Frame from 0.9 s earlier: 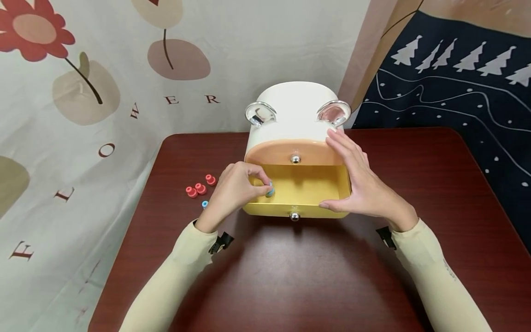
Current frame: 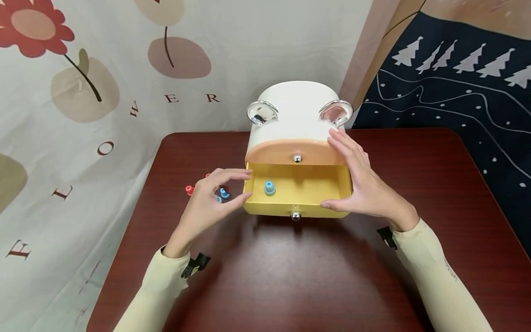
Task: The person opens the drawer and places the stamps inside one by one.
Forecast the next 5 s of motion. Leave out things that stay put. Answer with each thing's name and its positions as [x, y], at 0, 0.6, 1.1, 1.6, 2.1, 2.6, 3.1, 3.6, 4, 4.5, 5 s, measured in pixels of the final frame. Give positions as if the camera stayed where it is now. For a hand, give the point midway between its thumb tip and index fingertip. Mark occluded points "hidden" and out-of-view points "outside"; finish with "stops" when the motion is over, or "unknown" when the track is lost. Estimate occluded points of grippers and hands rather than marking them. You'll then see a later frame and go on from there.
blue stamp: [207, 205] [207, 205] [207, 205] [208, 205] [210, 208] [207, 209] [207, 201] [218, 190] [238, 183] [273, 181] [287, 183]
left hand: [243, 188] [225, 201] [205, 204] [199, 206] [199, 207] [196, 207] [194, 202] [203, 190] [224, 184] [261, 181] [276, 182]

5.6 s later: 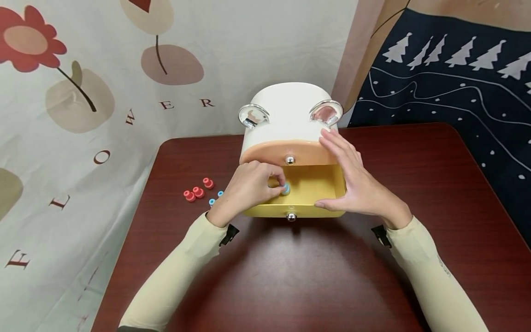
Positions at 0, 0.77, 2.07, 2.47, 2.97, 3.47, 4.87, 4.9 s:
blue stamp: [212, 202] [212, 202] [212, 202] [212, 202] [214, 204] [214, 212] [262, 188] [265, 187]
left hand: [277, 189] [268, 181] [205, 203] [206, 208] [205, 206] [205, 213] [251, 189] [254, 188]

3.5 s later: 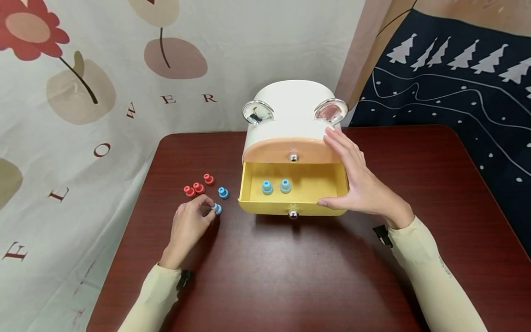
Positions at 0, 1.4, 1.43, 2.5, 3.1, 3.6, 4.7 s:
blue stamp: [217, 208] [268, 184] [271, 183] [308, 191] [307, 188] stops
left hand: [206, 209] [255, 185] [258, 185] [301, 189] [301, 189] [288, 183] [226, 185]

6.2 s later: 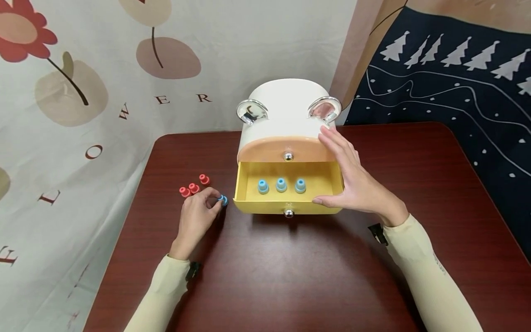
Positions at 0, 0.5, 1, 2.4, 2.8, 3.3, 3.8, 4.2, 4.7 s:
blue stamp: [223, 200] [215, 196] [244, 181] [323, 186] stops
left hand: [213, 201] [205, 197] [232, 183] [314, 182] [314, 185] [315, 181] [294, 208] [282, 218] [284, 211]

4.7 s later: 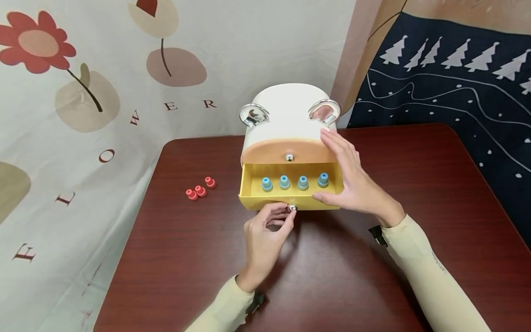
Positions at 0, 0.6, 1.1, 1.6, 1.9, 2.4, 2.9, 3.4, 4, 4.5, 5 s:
yellow drawer: [292, 189] [292, 183] [291, 177] [290, 172] stops
pale green drawer: hidden hidden hidden [291, 184] [291, 184] [291, 184] [288, 185] [289, 185] [288, 200] [291, 204] [293, 204]
left hand: [286, 210] [287, 197] [285, 186] [285, 177] [283, 177] [283, 192] [285, 189] [285, 191] [285, 218] [286, 228] [246, 232]
right hand: [310, 167] [321, 141] [313, 125] stops

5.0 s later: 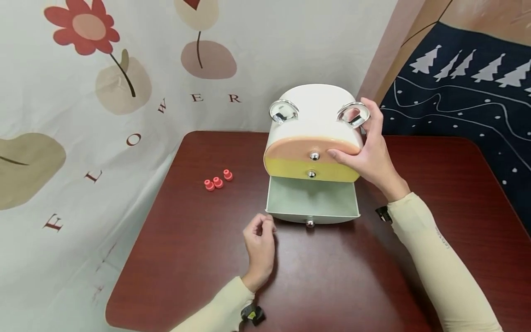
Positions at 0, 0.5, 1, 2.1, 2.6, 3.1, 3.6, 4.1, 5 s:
red stamp: [209, 185] [209, 185] [209, 185] [212, 192] [235, 195] [278, 195] [301, 192] [309, 196] [310, 193]
left hand: [264, 225] [225, 198] [205, 185] [202, 191] [224, 194] [269, 193] [293, 191] [302, 193] [288, 188]

